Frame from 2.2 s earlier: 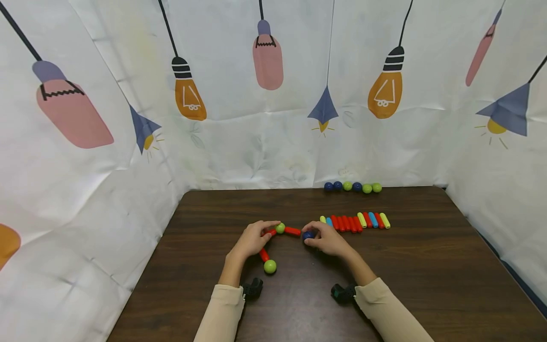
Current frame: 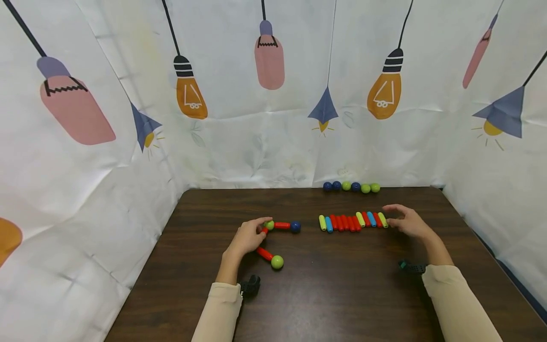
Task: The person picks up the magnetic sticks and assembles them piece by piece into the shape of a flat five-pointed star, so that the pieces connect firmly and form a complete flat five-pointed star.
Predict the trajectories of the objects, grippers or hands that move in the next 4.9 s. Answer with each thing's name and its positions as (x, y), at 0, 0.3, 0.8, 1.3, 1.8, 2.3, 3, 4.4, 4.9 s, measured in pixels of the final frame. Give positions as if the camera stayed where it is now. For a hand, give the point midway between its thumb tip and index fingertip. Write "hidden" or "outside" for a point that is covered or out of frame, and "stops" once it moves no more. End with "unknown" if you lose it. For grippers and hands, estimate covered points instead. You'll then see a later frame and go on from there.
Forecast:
yellow-green magnetic stick: (383, 219) (383, 220) (395, 226) (407, 236) (394, 232) (335, 228) (301, 236) stops
right hand: (379, 215) (376, 215) (386, 223) (401, 238) (385, 232) (326, 227) (293, 234) (319, 190) (315, 186)

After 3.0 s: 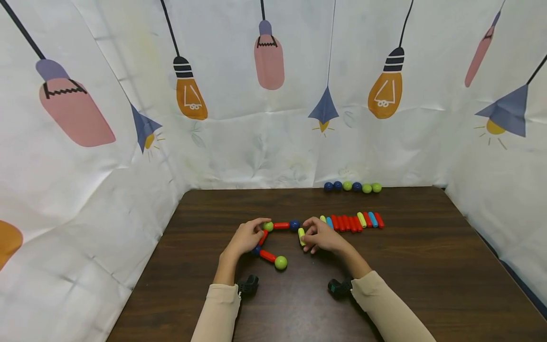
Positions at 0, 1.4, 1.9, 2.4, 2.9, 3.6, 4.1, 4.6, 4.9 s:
magnetic stick and ball assembly: (272, 242) (274, 243) (275, 243) (274, 242) (274, 243) (276, 243) (276, 249) (278, 254) (277, 254)
dark blue magnetic ball: (295, 225) (295, 225) (295, 225) (295, 225) (295, 225) (295, 225) (288, 226) (283, 230) (283, 230)
dark blue magnetic ball: (328, 187) (328, 187) (328, 186) (327, 194) (322, 195) (314, 232) (312, 239) stops
left hand: (259, 228) (259, 229) (259, 228) (259, 229) (259, 228) (260, 228) (258, 236) (271, 232) (273, 233)
right hand: (294, 234) (319, 190) (316, 186) (315, 195) (311, 197) (303, 234) (301, 240) stops

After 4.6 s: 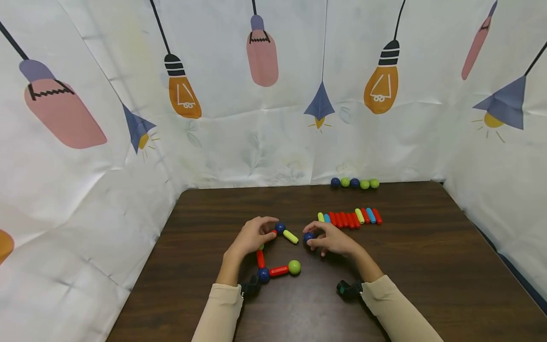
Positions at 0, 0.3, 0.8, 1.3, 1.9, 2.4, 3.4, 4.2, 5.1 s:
dark blue magnetic ball: (280, 228) (280, 228) (278, 227) (278, 228) (273, 227) (269, 226) stops
yellow-green magnetic stick: (291, 237) (290, 236) (289, 234) (289, 235) (284, 233) (280, 230) stops
dark blue magnetic ball: (309, 237) (308, 238) (304, 240) (300, 244) (297, 239) (293, 236) stops
red magnetic stick: (377, 216) (377, 216) (377, 216) (377, 216) (377, 216) (377, 216) (377, 215) (389, 221) (393, 235)
right hand: (298, 239) (297, 240) (294, 243) (295, 242) (315, 224) (350, 207) (373, 214) (379, 218) (386, 235)

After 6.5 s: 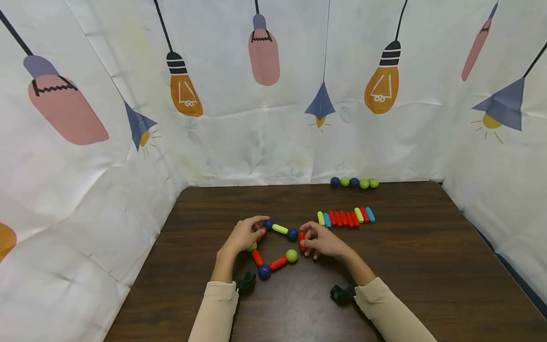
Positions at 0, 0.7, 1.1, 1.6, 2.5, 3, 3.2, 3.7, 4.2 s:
dark blue magnetic ball: (268, 224) (268, 224) (269, 224) (268, 224) (273, 223) (273, 222) (273, 223) (274, 220) (279, 216)
red magnetic stick: (303, 241) (297, 240) (296, 242) (294, 244) (294, 245) (294, 246) (293, 246) stops

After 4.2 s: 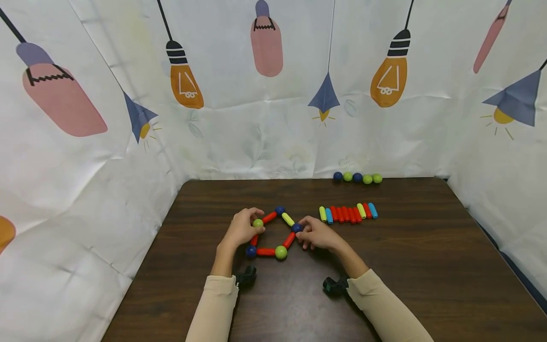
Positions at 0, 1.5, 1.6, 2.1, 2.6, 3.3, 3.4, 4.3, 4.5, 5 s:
red magnetic stick: (290, 240) (283, 240) (282, 240) (280, 242) (278, 240) (278, 239) (278, 239) (283, 234) (285, 234) (289, 233)
light blue magnetic stick: (373, 210) (373, 210) (373, 210) (373, 210) (373, 210) (378, 213) (382, 215) (396, 231) (390, 233) (340, 238)
left hand: (255, 223) (259, 234) (259, 234) (256, 234) (255, 232) (254, 232) (254, 231) (249, 223) stops
right hand: (289, 232) (298, 222) (307, 215) (366, 196) (375, 205) (370, 208) (374, 210) (387, 232) (382, 236) (331, 242)

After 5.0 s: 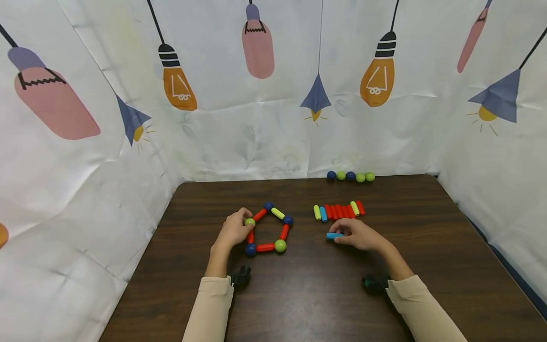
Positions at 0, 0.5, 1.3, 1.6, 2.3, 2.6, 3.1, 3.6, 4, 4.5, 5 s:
light blue magnetic stick: (334, 236) (298, 242) (294, 243) (294, 243) (289, 246) stops
red magnetic stick: (361, 207) (361, 207) (361, 207) (361, 207) (361, 207) (361, 207) (360, 208) (363, 209) (377, 215) (383, 222) (376, 223)
left hand: (244, 222) (252, 222) (273, 236) (273, 236) (253, 223) (245, 224) stops
right hand: (326, 240) (288, 246) (294, 232) (316, 214) (360, 198) (360, 200) (354, 203) (356, 205) (369, 211) (376, 222) (367, 225)

